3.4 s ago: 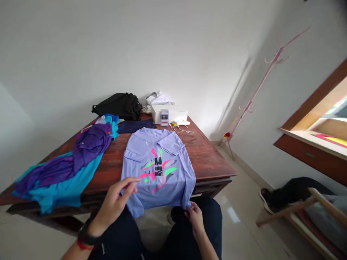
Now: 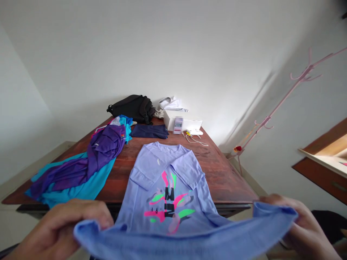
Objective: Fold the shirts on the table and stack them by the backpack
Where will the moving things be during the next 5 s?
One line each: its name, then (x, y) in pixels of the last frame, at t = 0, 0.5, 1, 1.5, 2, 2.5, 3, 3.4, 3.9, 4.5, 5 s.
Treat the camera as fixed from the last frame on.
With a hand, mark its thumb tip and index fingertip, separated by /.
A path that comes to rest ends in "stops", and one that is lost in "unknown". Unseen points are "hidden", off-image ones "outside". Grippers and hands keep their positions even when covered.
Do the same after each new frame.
lavender T-shirt: (170, 206) (167, 176) (168, 173) (167, 178) (166, 173) (165, 177) (169, 176) (169, 178) (166, 174) (170, 175) (171, 179)
right hand: (272, 217)/(263, 214) (190, 146)/(190, 150) (188, 145)/(192, 149) (190, 147)/(192, 147) unknown

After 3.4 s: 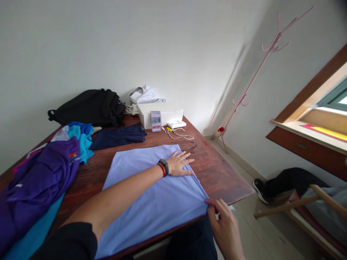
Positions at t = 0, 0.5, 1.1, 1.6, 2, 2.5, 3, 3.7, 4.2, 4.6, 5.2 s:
left hand: (194, 174)/(194, 160) (174, 174)/(173, 161) (135, 183)/(136, 167) (136, 164)/(133, 154) (134, 161)/(129, 153) (130, 160)/(126, 152) (128, 159)/(123, 151) (126, 159)/(121, 152) (126, 159)/(121, 152) (126, 159)/(121, 152) outside/(115, 226)
right hand: (209, 204)/(204, 203) (183, 194)/(180, 181) (168, 176)/(170, 161) (166, 153)/(168, 146) (170, 151)/(170, 146) (177, 146)/(175, 144) (176, 147)/(175, 146) (176, 147)/(175, 146) (177, 147)/(175, 145) (177, 147)/(176, 146) (201, 230)/(190, 193)

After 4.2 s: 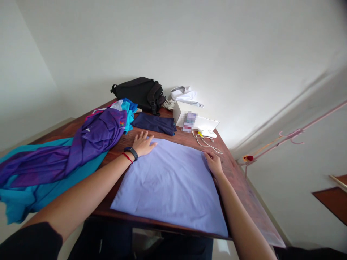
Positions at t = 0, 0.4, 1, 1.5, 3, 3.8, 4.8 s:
lavender T-shirt: (171, 186) (169, 185) (174, 184) (176, 185) (177, 186) (173, 200) (171, 183)
left hand: (156, 143)/(153, 136) (156, 143)/(153, 136) (117, 230)/(143, 192) (114, 216)/(133, 201) (110, 205)/(126, 199) (102, 218)/(135, 214) (153, 139)/(149, 139)
right hand: (204, 152)/(202, 151) (204, 153)/(202, 151) (210, 243)/(208, 202) (218, 235)/(212, 217) (228, 241)/(221, 235) (223, 242)/(211, 225) (202, 151)/(201, 155)

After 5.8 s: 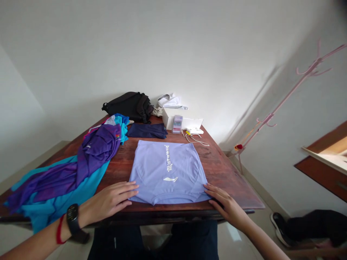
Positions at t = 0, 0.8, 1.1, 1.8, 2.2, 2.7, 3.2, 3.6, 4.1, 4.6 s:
lavender T-shirt: (169, 173) (169, 175) (168, 187) (167, 183) (168, 184) (169, 173) (168, 169) (168, 168) stops
left hand: (128, 201)/(140, 193) (122, 197)/(131, 195) (116, 203)/(126, 197) (120, 196)/(126, 194) (118, 193)/(123, 192) (132, 159)/(134, 157) (144, 153)/(147, 147) (146, 148)/(142, 153) (144, 150)/(141, 152) (165, 160)/(168, 154)
right hand: (211, 202)/(203, 192) (218, 197)/(211, 194) (218, 213)/(212, 205) (208, 216)/(198, 202) (206, 214)/(198, 205) (204, 174)/(200, 173) (193, 160)/(194, 160) (194, 157)/(194, 160) (194, 156)/(194, 158) (173, 164)/(174, 155)

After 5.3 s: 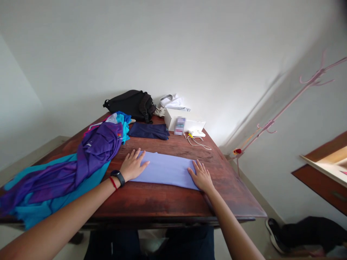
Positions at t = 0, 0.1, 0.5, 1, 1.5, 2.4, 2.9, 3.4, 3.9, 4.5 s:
lavender T-shirt: (165, 170) (166, 169) (168, 171) (169, 173) (180, 186) (184, 184) (180, 180) (176, 176) (174, 175) (173, 173)
left hand: (148, 162)/(145, 152) (147, 162)/(144, 152) (176, 168)/(172, 157) (179, 173)/(176, 160) (164, 175)/(167, 163) (190, 217)/(181, 185) (170, 171)/(169, 159) (161, 160)/(161, 152) (160, 158)/(159, 150) (185, 183)/(187, 165)
right hand: (189, 168)/(193, 161) (189, 168)/(194, 161) (192, 164)/(190, 157) (192, 166)/(198, 164) (208, 188)/(201, 177) (215, 200)/(210, 188) (193, 162)/(195, 167) (179, 155)/(182, 160) (177, 153)/(180, 157) (185, 151)/(185, 151)

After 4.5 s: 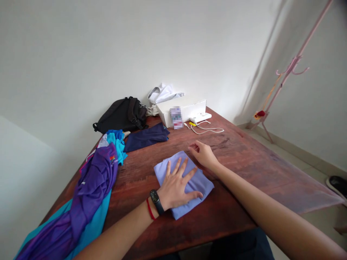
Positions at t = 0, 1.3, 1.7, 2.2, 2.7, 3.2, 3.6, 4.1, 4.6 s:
lavender T-shirt: (183, 183) (185, 185) (186, 180) (185, 185) (185, 186) (185, 187) (186, 190) stops
left hand: (200, 193)/(197, 167) (184, 185)/(188, 167) (182, 183)/(187, 164) (182, 182)/(188, 166) (173, 167)/(169, 155) (168, 163)/(166, 157) (169, 164)/(165, 167) (171, 165)/(167, 166) (171, 167)/(168, 163)
right hand: (190, 149)/(190, 148) (180, 165)/(177, 153) (181, 166)/(177, 153) (182, 164)/(178, 154) (184, 162)/(180, 155) stops

